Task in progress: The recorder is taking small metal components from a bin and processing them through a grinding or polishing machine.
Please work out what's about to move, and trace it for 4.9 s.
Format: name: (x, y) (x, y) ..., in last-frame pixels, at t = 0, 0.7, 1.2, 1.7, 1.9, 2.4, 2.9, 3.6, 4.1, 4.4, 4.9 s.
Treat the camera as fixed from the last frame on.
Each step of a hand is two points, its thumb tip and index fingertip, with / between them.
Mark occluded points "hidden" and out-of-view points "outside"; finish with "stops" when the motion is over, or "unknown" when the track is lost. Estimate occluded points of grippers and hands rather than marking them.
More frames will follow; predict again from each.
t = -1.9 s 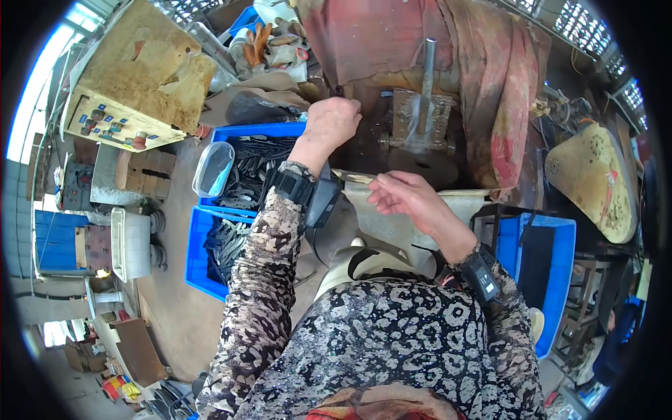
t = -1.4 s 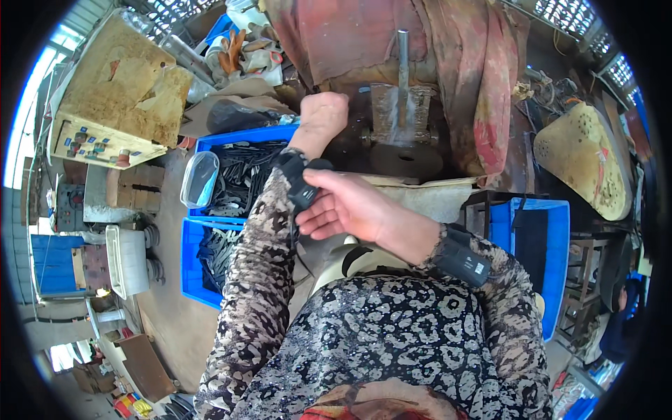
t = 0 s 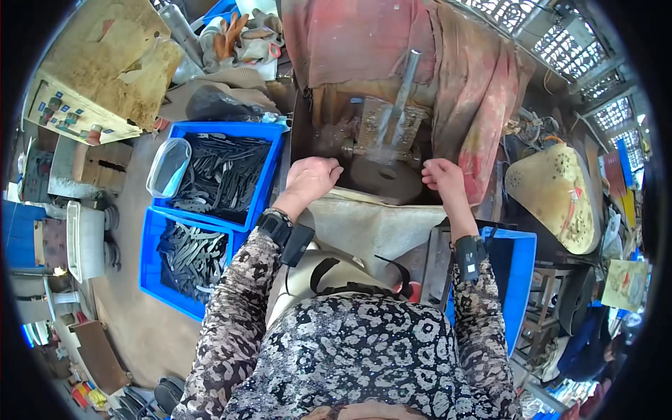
hinged metal clamp with lever handle: (399, 110) (402, 108) (402, 105) (403, 105) (405, 104) (403, 106) (404, 107) (406, 110) (410, 125) (407, 190) (412, 202)
left hand: (341, 171)/(335, 172) (345, 173)/(336, 176) (346, 177)/(336, 182) (346, 180)/(336, 185) stops
right hand: (425, 157)/(422, 161) (411, 51)/(427, 55) (413, 54)/(424, 61) (412, 55)/(424, 61) (413, 56)/(424, 62) (414, 57)/(425, 63) (414, 58)/(426, 65) (413, 52)/(424, 58) (421, 74)/(429, 78) (402, 219)/(404, 213) (386, 254)/(387, 245)

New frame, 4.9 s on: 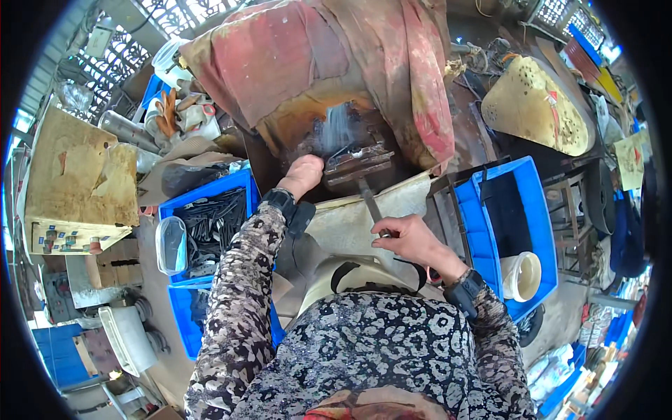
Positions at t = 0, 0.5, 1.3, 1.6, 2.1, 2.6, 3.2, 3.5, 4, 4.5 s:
hinged metal clamp with lever handle: (364, 187) (362, 187) (362, 187) (362, 187) (362, 187) (362, 187) (352, 187) (364, 188) (342, 180) (337, 107)
thin dark metal blade: (338, 153) (342, 139) (338, 156) (339, 156) (342, 157) (337, 158) (339, 157) (339, 157) hidden hidden
left hand: (317, 171)/(317, 173) (317, 165)/(314, 165) (310, 168)/(314, 167) (313, 169)/(316, 167) (314, 167)/(317, 167) (306, 172)/(309, 168) (286, 240)/(287, 232) (305, 250)/(302, 237) (319, 239)/(315, 229) (323, 261)/(327, 254)
right hand: (377, 242)/(376, 232) (349, 162)/(347, 159) (386, 201)/(383, 199) (386, 204)/(383, 203) (383, 209)/(382, 206) (394, 229)/(388, 211) (390, 228)/(389, 212) (410, 238)/(407, 216) (364, 213)/(368, 191) (329, 74)/(342, 78)

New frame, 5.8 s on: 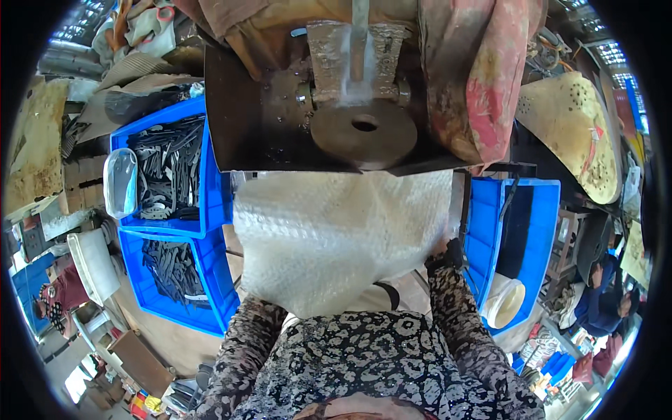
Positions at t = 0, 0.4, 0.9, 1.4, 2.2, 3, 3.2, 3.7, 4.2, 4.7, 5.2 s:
hinged metal clamp with lever handle: (358, 52) (358, 52) (358, 52) (358, 52) (358, 52) (370, 31) (372, 30) (375, 28) (379, 21) stops
white bubble wrap sheet: (341, 233) (346, 236) (341, 238) (350, 230) (343, 206) stops
left hand: (291, 244)/(299, 236) (270, 252)/(279, 245) (300, 260)/(308, 257) (315, 240)/(323, 239) (255, 212)/(264, 214) (288, 114)/(289, 108) (300, 107)/(300, 104) (302, 110)/(300, 112) (308, 102)/(308, 105) (310, 87)/(309, 88) (326, 85)/(323, 84)
right hand: (433, 210)/(421, 207) (437, 224)/(425, 222) (394, 212)/(384, 213) (403, 231)/(394, 233) (452, 217)/(447, 227) outside outside outside (266, 97)/(241, 45) (281, 201)/(221, 176) (291, 206)/(224, 185)

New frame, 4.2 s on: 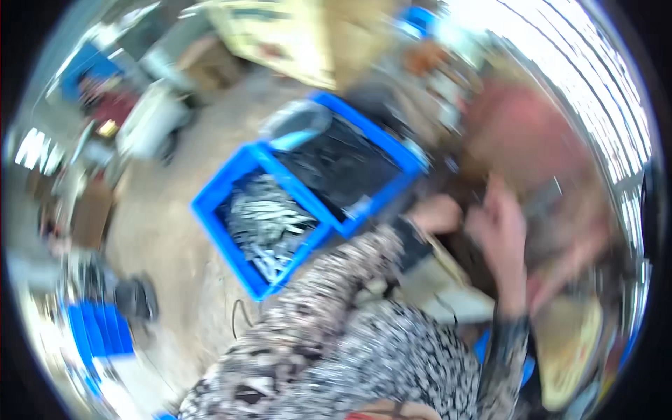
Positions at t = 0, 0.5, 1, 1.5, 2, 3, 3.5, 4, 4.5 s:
hinged metal clamp with lever handle: (538, 199) (538, 199) (538, 199) (538, 199) (516, 215) (512, 215) (514, 216) (496, 250) (475, 278)
left hand: (454, 220)/(450, 221) (461, 213)/(458, 212) (467, 219)/(465, 216) (459, 221)/(459, 215) (458, 227)/(459, 222) (451, 225)/(452, 222) (446, 227)/(442, 226) (451, 217)/(458, 202) (453, 225)/(465, 215)
right hand: (483, 219)/(494, 188) (423, 262)/(419, 222) (428, 269)/(419, 228) (564, 188)/(572, 190) (556, 177)/(561, 184) (554, 175)/(559, 183) (550, 175)/(553, 181) (513, 257)/(518, 258) (443, 313)/(452, 310)

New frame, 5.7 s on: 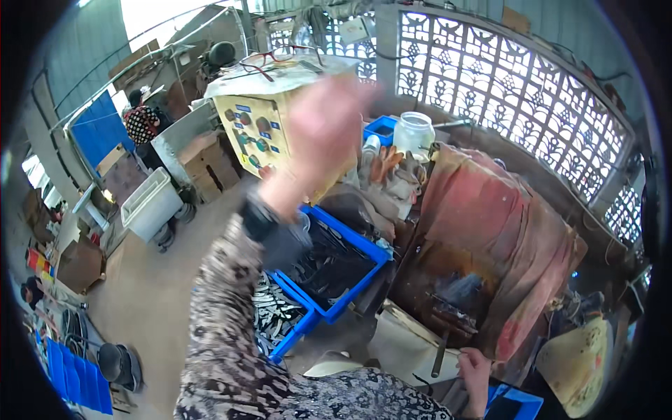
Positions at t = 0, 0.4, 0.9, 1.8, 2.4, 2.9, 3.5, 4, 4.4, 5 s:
thin dark metal blade: (446, 302) (446, 302) (446, 302) (442, 300) (440, 299) (443, 280) (406, 274) (389, 281) (397, 276) (386, 268)
red-framed eyeglasses: (275, 59) (278, 63) (336, 130) (450, 298) (507, 326) (496, 313) (396, 285) (383, 293) (389, 289) (380, 287)
left hand: (356, 123)/(375, 105) (239, 67)/(248, 58) unknown
right hand: (457, 359)/(458, 354) (461, 342)/(461, 339) (469, 330)/(471, 328) (475, 325)/(477, 316) (512, 363)/(513, 359) (506, 349)/(507, 345) (460, 317)/(463, 305) (450, 315)/(450, 303) (455, 311)/(455, 301) (446, 304)/(448, 293)

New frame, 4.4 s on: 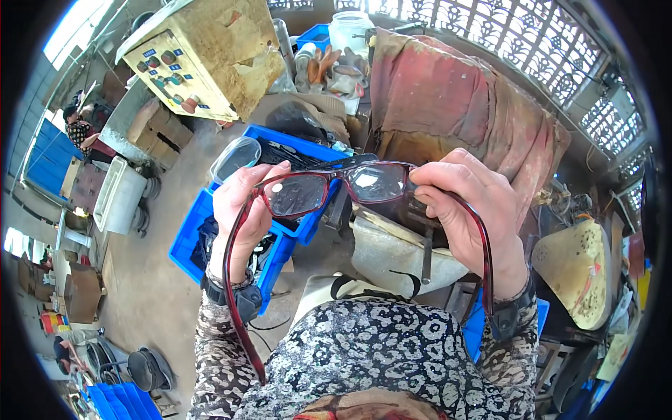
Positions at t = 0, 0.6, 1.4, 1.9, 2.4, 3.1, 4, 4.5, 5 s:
thin dark metal blade: (338, 163) (320, 156) (311, 154) (316, 157) (304, 164) (298, 176) (298, 177) (282, 169) (275, 167)
red-framed eyeglasses: (336, 183) (323, 183) (307, 151) (314, 146) (323, 131) (335, 113) (338, 113) stops
left hand: (281, 183)/(280, 165) (272, 188)/(275, 171) (275, 195)/(281, 175) (281, 200)/(290, 175) (288, 199)/(289, 176) (285, 207)/(284, 184) (281, 215)/(283, 192) (272, 209)/(272, 187) (263, 208)/(265, 188)
right hand: (420, 192)/(417, 176) (404, 182)/(402, 166) (403, 152)/(398, 138) (408, 151)/(403, 136) unknown

